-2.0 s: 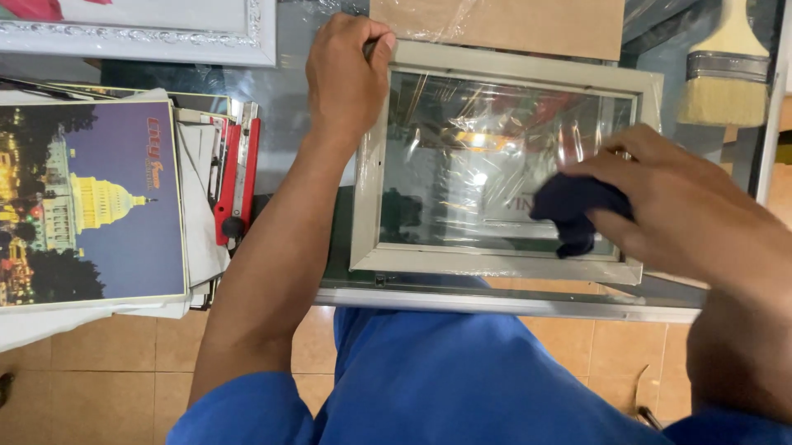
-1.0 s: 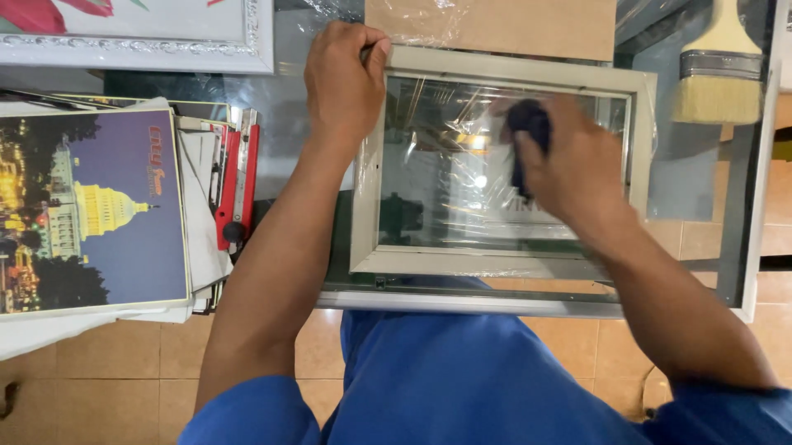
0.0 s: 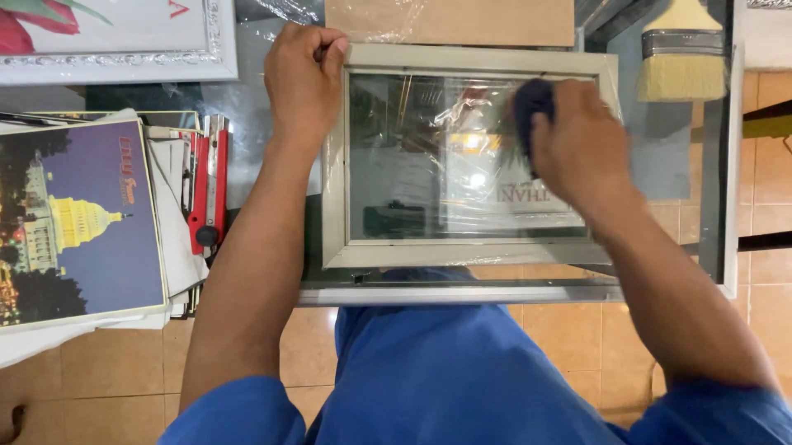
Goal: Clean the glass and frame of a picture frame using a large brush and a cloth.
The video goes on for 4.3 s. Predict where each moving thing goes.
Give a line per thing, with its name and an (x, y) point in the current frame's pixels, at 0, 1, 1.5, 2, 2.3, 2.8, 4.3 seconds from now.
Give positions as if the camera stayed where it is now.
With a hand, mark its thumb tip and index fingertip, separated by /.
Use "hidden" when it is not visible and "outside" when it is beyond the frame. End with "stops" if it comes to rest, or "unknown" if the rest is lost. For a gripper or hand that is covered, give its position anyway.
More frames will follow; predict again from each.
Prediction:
dark navy cloth: (533, 116) (577, 121) (404, 130) (418, 148) (450, 157) (388, 141) (360, 137)
right hand: (539, 116)/(554, 96) (573, 123)/(603, 107) (408, 141)/(429, 114) (422, 161)/(449, 137) (448, 176)/(468, 149) (394, 157)/(416, 132) (374, 141)/(369, 115)

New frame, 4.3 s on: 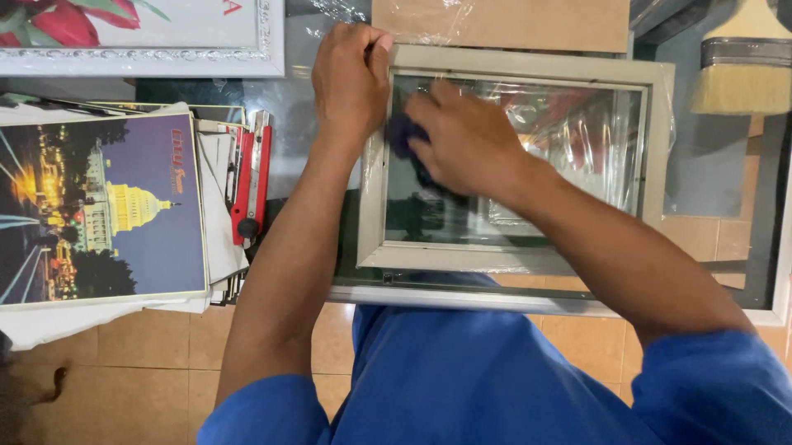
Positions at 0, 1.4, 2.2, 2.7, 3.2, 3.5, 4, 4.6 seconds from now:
dark navy cloth: (406, 142) (437, 196) (427, 201) (613, 222) (465, 215) (599, 214) (518, 188) (406, 175)
left hand: (383, 43)/(382, 46) (406, 58)/(387, 53) (411, 55)/(393, 47) (410, 52)/(390, 45) stops
right hand: (420, 147)/(417, 121) (459, 214)/(441, 192) (453, 213)/(433, 200) (622, 239)/(600, 210) (489, 233)/(465, 214) (600, 228)/(584, 205) (534, 202)/(512, 177) (437, 185)/(421, 162)

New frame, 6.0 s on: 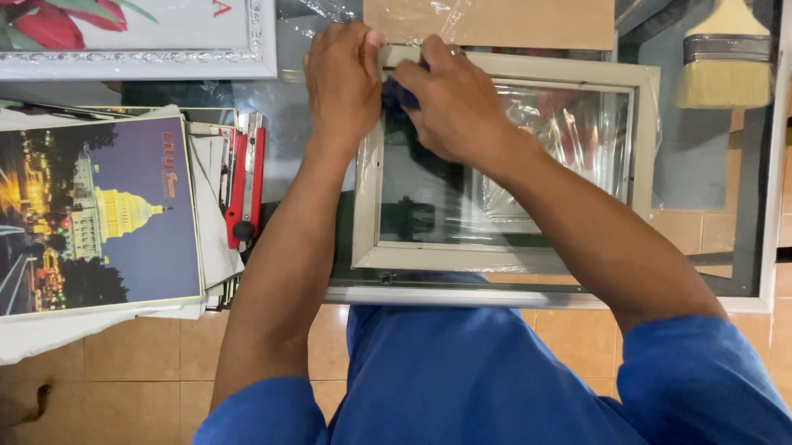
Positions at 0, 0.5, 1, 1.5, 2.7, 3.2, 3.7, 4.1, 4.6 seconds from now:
dark navy cloth: (398, 95) (407, 171) (603, 108) (598, 234) (524, 166) (541, 162) (525, 169) (419, 73) (472, 82)
cream picture frame with glass: (506, 161) (505, 163) (505, 163) (503, 162) (538, 175) (538, 175) (538, 175) (519, 161) (509, 163)
left hand: (375, 37)/(375, 43) (382, 45)/(376, 46) (409, 55)/(378, 46) (407, 53)/(376, 43) (545, 181)/(542, 122) (511, 165)/(535, 118) (556, 195)/(534, 134) (423, 55)/(405, 20) (473, 85)/(456, 75)
right hand: (419, 107)/(409, 85) (433, 179)/(409, 158) (607, 112)/(599, 89) (622, 254)/(592, 218) (550, 159)/(541, 133) (563, 159)/(547, 116) (514, 183)/(515, 148) (656, 88)/(677, 53) (671, 79)/(653, 59)

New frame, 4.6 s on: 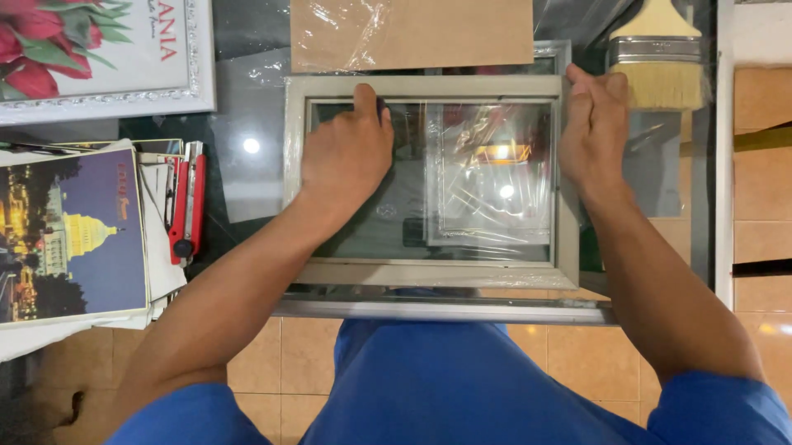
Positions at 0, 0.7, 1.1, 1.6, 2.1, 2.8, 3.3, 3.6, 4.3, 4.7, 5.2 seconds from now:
dark navy cloth: (377, 109) (524, 103) (313, 143) (528, 142) (359, 164) (327, 187) (545, 186) (368, 235) (514, 214) (387, 165) (461, 136)
left hand: (380, 112)/(359, 105) (554, 112)/(540, 107) (323, 148)/(294, 138) (552, 153)/(525, 148) (370, 172)/(347, 172) (344, 190)/(318, 188) (558, 210)/(546, 192) (340, 235)/(384, 232) (493, 217)/(504, 207) (387, 180)/(372, 170) (447, 146)/(439, 132)
right hand: (580, 88)/(566, 69) (578, 86)/(559, 73) (565, 91)/(557, 73) (565, 95)/(558, 74) (568, 90)/(562, 72) (568, 96)/(567, 75) stops

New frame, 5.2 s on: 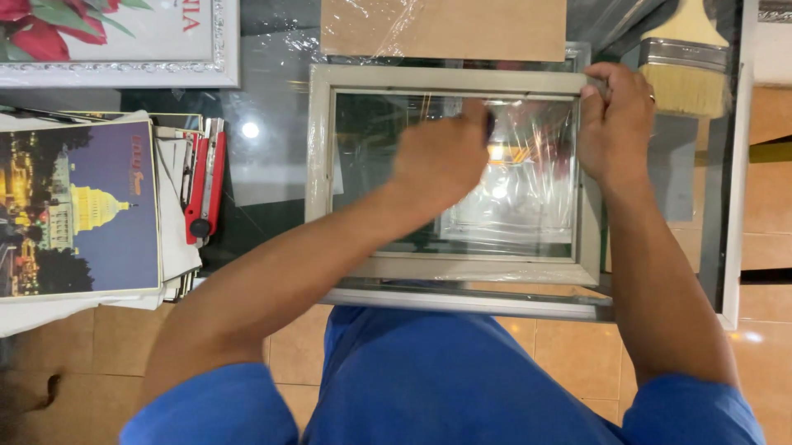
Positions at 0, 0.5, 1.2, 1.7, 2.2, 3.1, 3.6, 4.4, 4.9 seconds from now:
dark navy cloth: (486, 125) (486, 120) (562, 229) (535, 233) (503, 243) (460, 240) (444, 242) (345, 136) (396, 149)
left hand: (473, 134)/(464, 119) (470, 135)/(460, 116) (538, 230)/(554, 211) (512, 233)/(530, 212) (485, 251)/(506, 221) (442, 243)/(462, 219) (424, 239)/(446, 217) (344, 148)/(345, 123) (377, 169)/(396, 136)

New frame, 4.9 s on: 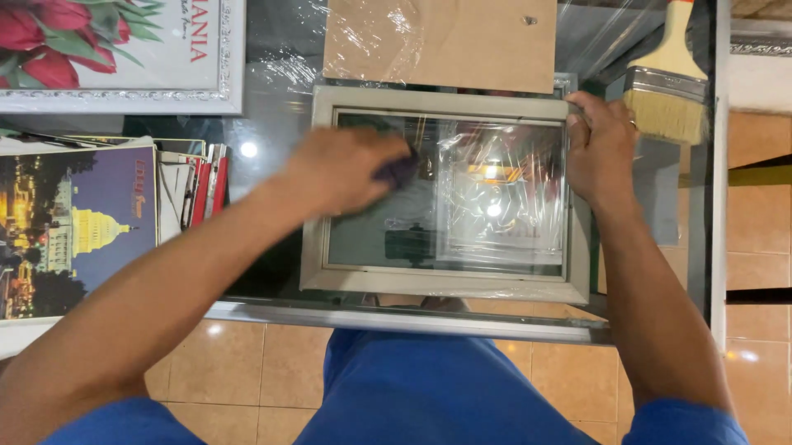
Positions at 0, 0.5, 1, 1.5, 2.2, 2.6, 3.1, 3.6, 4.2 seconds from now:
dark navy cloth: (397, 166) (455, 268) (483, 231) (518, 206) (566, 167) (550, 214) (556, 128) (494, 123) (491, 246)
left hand: (380, 184)/(398, 154) (431, 256)/(461, 235) (460, 234)/(487, 217) (502, 217)/(518, 196) (544, 184)/(553, 157) (536, 228)/(537, 191) (545, 157)/(541, 123) (482, 148)/(486, 126) (465, 241)/(484, 218)
right hand: (574, 121)/(567, 102) (575, 120)/(567, 100) (577, 119)/(568, 102) (575, 120)/(569, 102) (573, 121)/(567, 100) (579, 117)/(586, 90) (603, 106)/(585, 91) (571, 124)/(567, 98) (576, 122)/(565, 99)

